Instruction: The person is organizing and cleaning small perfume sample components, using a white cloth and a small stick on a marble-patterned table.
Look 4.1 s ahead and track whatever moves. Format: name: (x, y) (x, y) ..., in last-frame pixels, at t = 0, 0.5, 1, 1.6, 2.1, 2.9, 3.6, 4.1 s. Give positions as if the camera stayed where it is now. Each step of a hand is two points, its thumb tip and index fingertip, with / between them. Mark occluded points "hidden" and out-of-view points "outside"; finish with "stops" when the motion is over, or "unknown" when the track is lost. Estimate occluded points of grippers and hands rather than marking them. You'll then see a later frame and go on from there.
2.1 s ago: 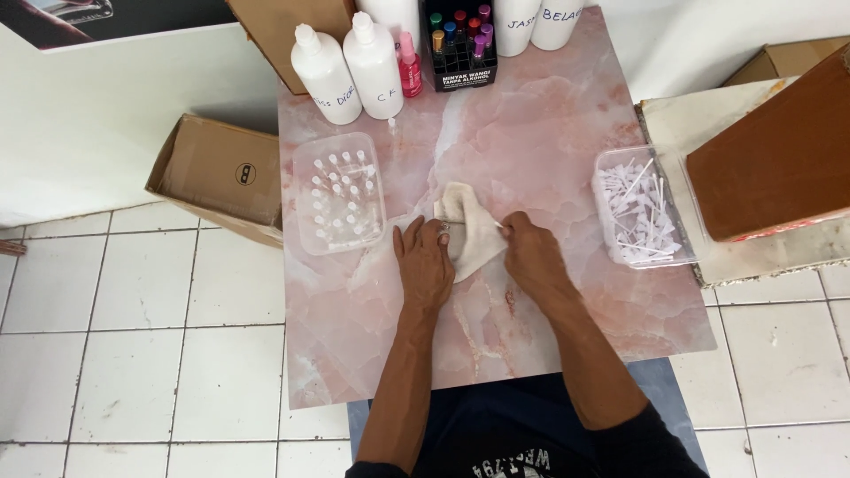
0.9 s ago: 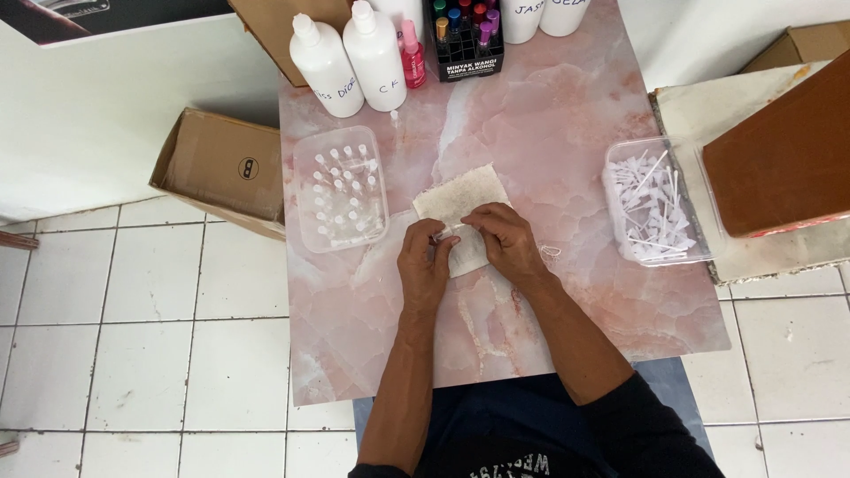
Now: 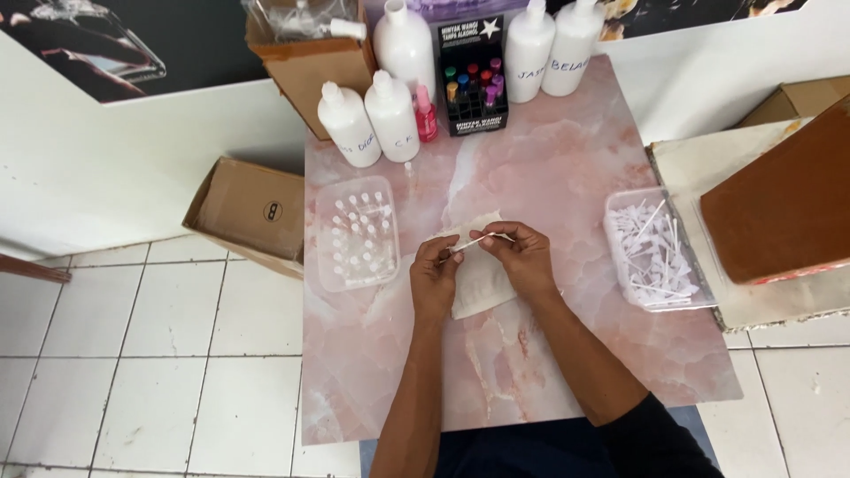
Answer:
white cotton swab: (473, 242) (476, 205) (472, 192) (475, 186) (473, 194) stops
small clear glass vial: (453, 250) (461, 207) (459, 192) (462, 191) (463, 190) (465, 198) (464, 190) (463, 191)
left hand: (458, 255)/(457, 237) (462, 215)/(456, 199) (462, 194)/(454, 182) (468, 194)/(458, 181) (466, 195)/(457, 183) (476, 199)/(466, 186) (473, 197)/(460, 178) (464, 191)/(464, 177)
right hand: (480, 241)/(485, 228) (491, 206)/(490, 203) (487, 198)/(485, 194) (492, 188)/(489, 180) (479, 201)/(477, 197) (481, 201)/(473, 202) (485, 197)/(477, 195) (481, 203)/(476, 201)

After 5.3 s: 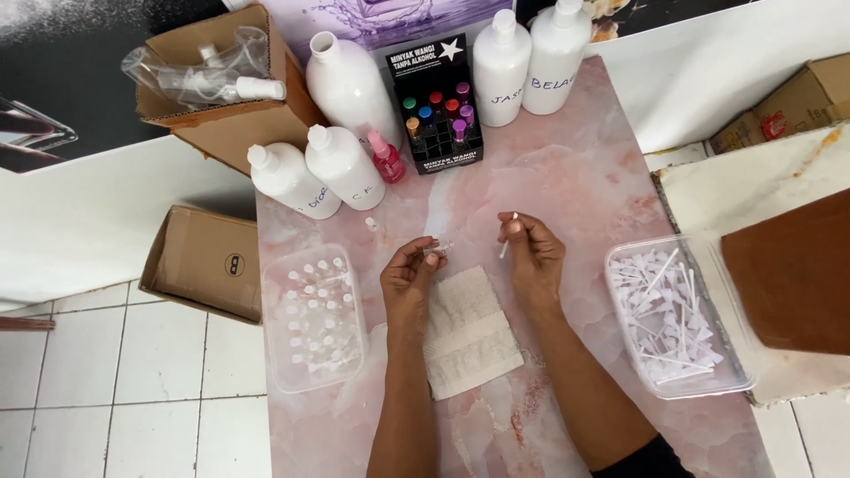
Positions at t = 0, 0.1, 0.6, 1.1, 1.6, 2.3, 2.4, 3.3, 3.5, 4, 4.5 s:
white cotton swab: (509, 235) (498, 240) (460, 251) (446, 255) (446, 253) (445, 255) (444, 253) (456, 261) (448, 257) (451, 255) (451, 264)
left hand: (435, 253)/(431, 239) (433, 252)/(428, 238) (436, 253)/(429, 237) (426, 250)/(418, 234) (439, 258)/(425, 235) (448, 262)/(422, 234) (449, 262)/(424, 236) (466, 267)/(447, 245) stops
right hand: (515, 219)/(502, 218) (498, 226)/(485, 220) (462, 253)/(449, 246) (459, 261)/(440, 250) (463, 251)/(451, 251) (451, 257)/(444, 260) (451, 258)/(445, 261) (451, 261)/(437, 266) (453, 259)/(446, 262) (462, 251)/(449, 250) (450, 262)/(437, 263)

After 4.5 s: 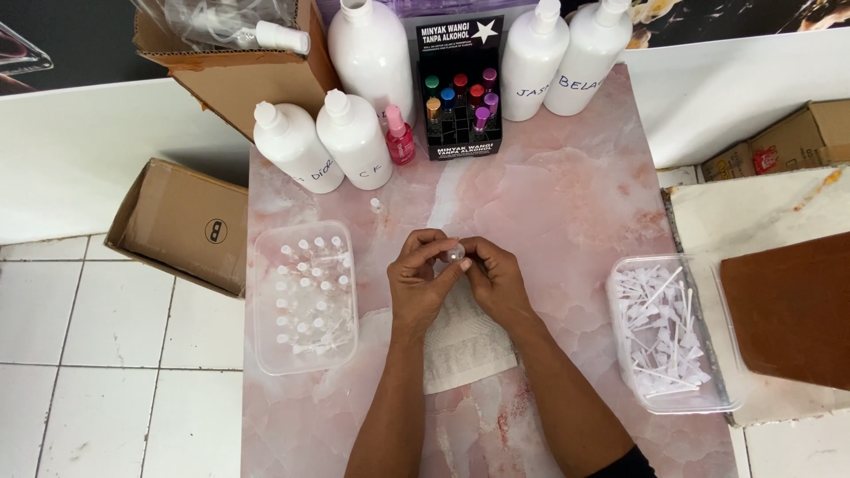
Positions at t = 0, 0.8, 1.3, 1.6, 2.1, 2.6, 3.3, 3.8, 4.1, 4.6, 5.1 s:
white cotton swab: (460, 258) (458, 250) (467, 236) (476, 236) (481, 232) (465, 243) (476, 240) (475, 238) (474, 238) (459, 238) (455, 248)
small clear glass vial: (454, 255) (447, 249) (450, 240) (461, 243) (449, 243) (448, 246) (451, 246) (447, 246) stops
left hand: (471, 260)/(457, 239) (465, 255)/(447, 236) (459, 248)/(445, 229) (468, 254)/(457, 230) (463, 254)/(454, 238) (435, 234)/(452, 230) (443, 238)/(458, 234) (441, 237)/(453, 233) (451, 246)/(450, 230) (435, 238)/(443, 225) (430, 229)/(447, 249)
right hand: (458, 255)/(445, 255) (460, 251)/(456, 251) (486, 235)/(489, 218) (492, 228)/(493, 219) (499, 225)/(502, 222) (475, 234)/(480, 233) (492, 230)/(495, 229) (494, 225)/(497, 225) (494, 226)/(495, 225) (472, 237)/(478, 234) (459, 249)/(461, 250)

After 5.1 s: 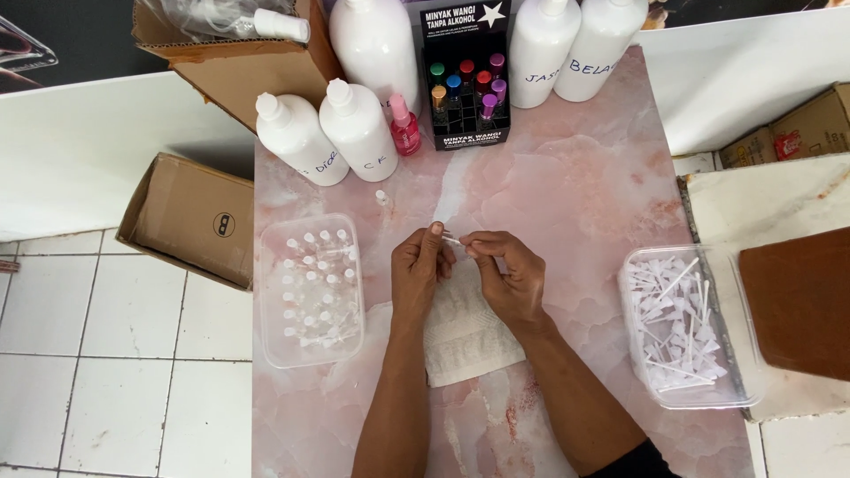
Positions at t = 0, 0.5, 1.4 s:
white cotton swab: (461, 243) (475, 232) (480, 234)
left hand: (436, 223)/(453, 243) (463, 243)/(457, 238) (469, 247)/(474, 224)
right hand: (466, 244)/(467, 245) (486, 230)/(493, 230) (495, 226)/(502, 223)

